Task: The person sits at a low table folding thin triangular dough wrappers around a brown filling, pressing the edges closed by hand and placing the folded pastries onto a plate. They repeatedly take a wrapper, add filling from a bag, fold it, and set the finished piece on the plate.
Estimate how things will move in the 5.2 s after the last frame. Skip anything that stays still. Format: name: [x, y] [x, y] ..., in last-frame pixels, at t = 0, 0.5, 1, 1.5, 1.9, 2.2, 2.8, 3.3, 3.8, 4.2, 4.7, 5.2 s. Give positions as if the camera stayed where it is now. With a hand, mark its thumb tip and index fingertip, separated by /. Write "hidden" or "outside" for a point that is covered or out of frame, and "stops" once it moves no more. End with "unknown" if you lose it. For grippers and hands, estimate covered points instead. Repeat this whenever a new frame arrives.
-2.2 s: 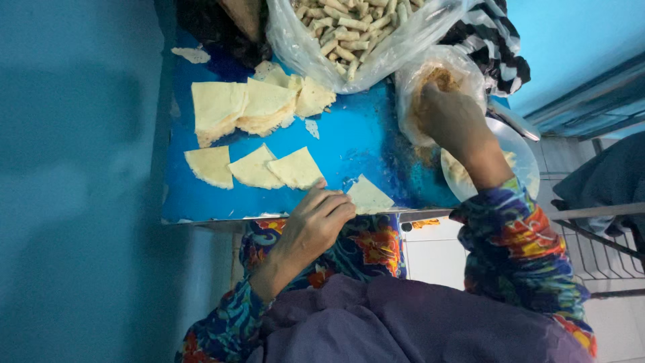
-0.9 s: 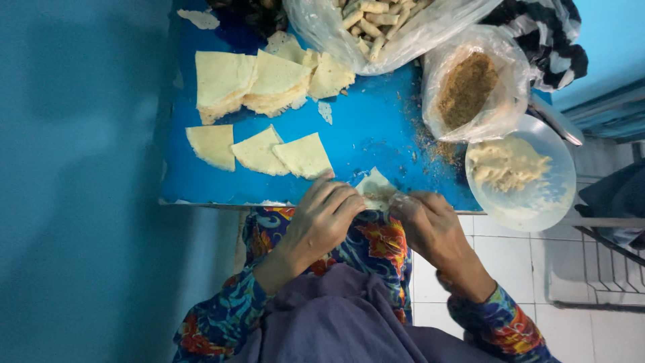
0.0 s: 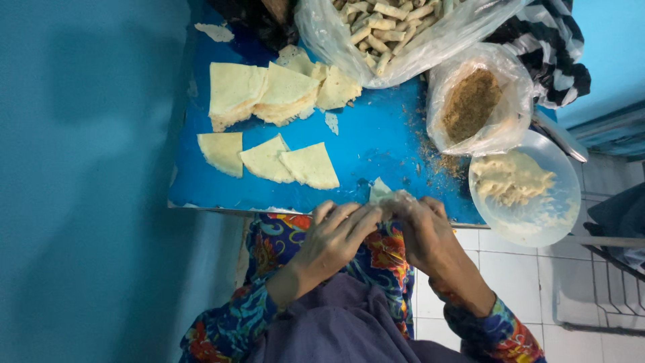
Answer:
triangular dough wrapper: [380, 195] [381, 188] [382, 184] [382, 181] [376, 190] [377, 181] [329, 177] hidden hidden hidden hidden hidden
small stack of dough wrappers: [311, 166] [311, 166] [311, 166] [311, 166] [311, 166] [311, 166] hidden hidden [363, 180] [322, 165] [293, 155] [293, 155]
triangular dough wrapper: hidden hidden hidden hidden hidden hidden hidden hidden hidden [431, 173] [387, 204] [386, 205]
left hand: [371, 227]/[376, 210] [376, 203]/[378, 196] [378, 197]/[375, 194] [364, 202]/[368, 196] [366, 215]/[370, 201] [382, 200]/[368, 156] [318, 166]/[322, 158] [324, 186]/[321, 164] [352, 184]/[357, 178] [313, 162]/[311, 154] [364, 221]/[365, 213] [363, 221]/[367, 213]
right hand: [399, 221]/[398, 195] [390, 204]/[392, 168] [391, 201]/[389, 164] [395, 206]/[390, 174] [394, 228]/[391, 191] [389, 214]/[385, 159] [348, 176]/[365, 114] [433, 161]/[454, 110] [373, 206]/[413, 154] [442, 174]/[495, 135] [460, 223]/[480, 184] [489, 252]/[487, 201]

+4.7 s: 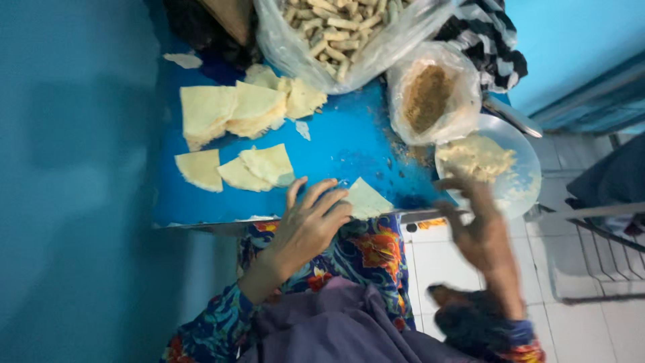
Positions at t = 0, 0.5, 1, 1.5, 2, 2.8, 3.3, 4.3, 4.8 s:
right hand: [436, 208]/[448, 169] [470, 233]/[461, 186] [478, 232]/[470, 206] [482, 235]/[474, 184] [397, 214]/[361, 185] [390, 200]/[359, 176] [394, 218]/[371, 192] [412, 103]/[420, 70] [367, 203]/[364, 188]

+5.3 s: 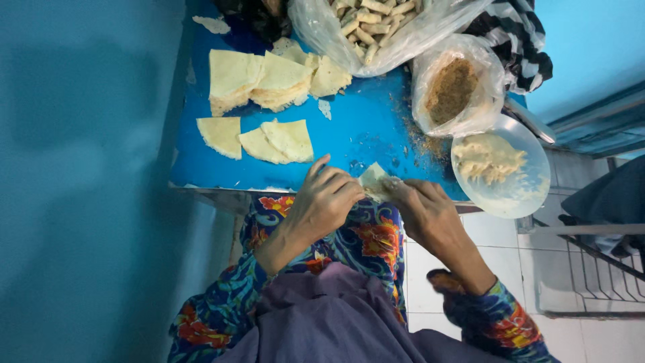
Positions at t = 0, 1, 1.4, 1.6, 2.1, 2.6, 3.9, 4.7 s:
small stack of dough wrappers: [288, 139] [288, 139] [288, 139] [288, 139] [288, 139] [288, 139] [333, 160] [359, 165]
triangular dough wrapper: [375, 183] [377, 176] [375, 173] [376, 171] [374, 172] [372, 174] [337, 140] hidden
left hand: [361, 197]/[358, 194] [365, 189]/[372, 189] [367, 192]/[369, 183] [365, 188]/[369, 180] [361, 181]/[368, 174] [361, 188]/[367, 175] [332, 147]/[328, 129] [357, 164]/[358, 150]
right hand: [396, 206]/[394, 184] [385, 195]/[387, 153] [387, 188]/[383, 147] [390, 189]/[385, 153] [388, 185]/[380, 152] [394, 195]/[384, 160] [340, 150]/[362, 96] [369, 172]/[387, 124]

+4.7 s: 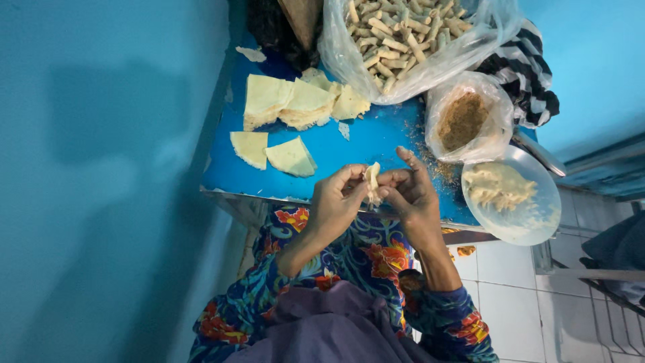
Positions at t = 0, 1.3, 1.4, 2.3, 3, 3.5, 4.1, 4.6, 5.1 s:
small stack of dough wrappers: [373, 184] [313, 149] stops
left hand: [371, 183]/[372, 170] [375, 210]/[376, 203] [376, 208]/[378, 194] [371, 223]/[376, 210] [378, 217]/[378, 201] [373, 219]/[373, 209] stops
right hand: [382, 191]/[401, 148] [478, 247]/[488, 202] [475, 248]/[481, 208] [413, 198]/[396, 175] [401, 220]/[397, 189] [478, 136]/[491, 116] [445, 111]/[458, 100] [448, 132]/[457, 96] [389, 211]/[387, 190]

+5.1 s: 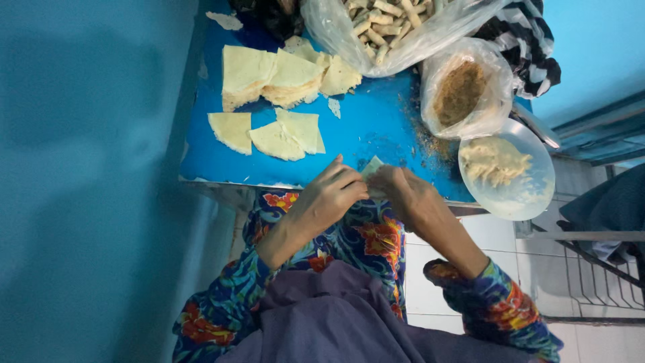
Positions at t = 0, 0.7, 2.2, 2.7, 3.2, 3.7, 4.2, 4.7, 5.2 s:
triangular dough wrapper: [374, 174] [383, 177] hidden [375, 162] [372, 161] [369, 159] [372, 131] [377, 97] hidden
left hand: [366, 198]/[364, 193] [370, 201]/[377, 186] [373, 174]/[375, 169] [363, 175]/[373, 160] [360, 180]/[366, 171] [334, 145]/[328, 116] [282, 135]/[269, 103] [298, 130]/[282, 101] [360, 198]/[360, 186]
right hand: [383, 191]/[381, 170] [405, 178]/[409, 155] [389, 178]/[382, 147] [386, 181]/[388, 152] [389, 173]/[387, 143] [382, 162]/[378, 124] [298, 136]/[299, 98] [393, 121]/[406, 94] [405, 173]/[385, 153]

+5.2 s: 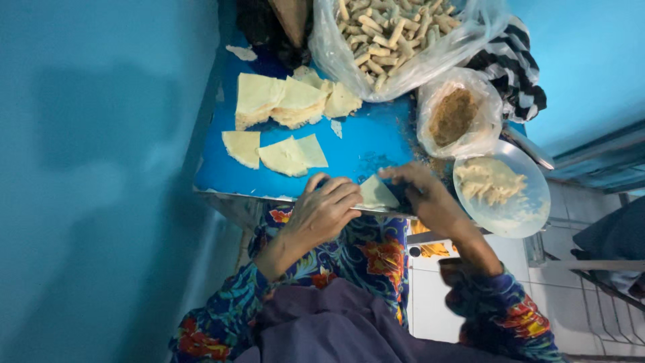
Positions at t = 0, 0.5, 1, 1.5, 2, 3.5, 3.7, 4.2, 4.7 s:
left hand: [360, 214]/[360, 202] [358, 214]/[357, 203] [360, 214]/[358, 202] [359, 214]/[358, 203] [359, 215]/[356, 204] [359, 200]/[352, 185] [358, 203]/[347, 189] [360, 200]/[353, 190] [364, 211]/[363, 195]
right hand: [404, 191]/[384, 171] [402, 184]/[385, 171] [387, 207]/[372, 170] [388, 207]/[367, 184] [390, 178]/[383, 168] [432, 117]/[456, 92] [400, 169]/[407, 159] [392, 213]/[387, 195] [395, 211]/[388, 197]

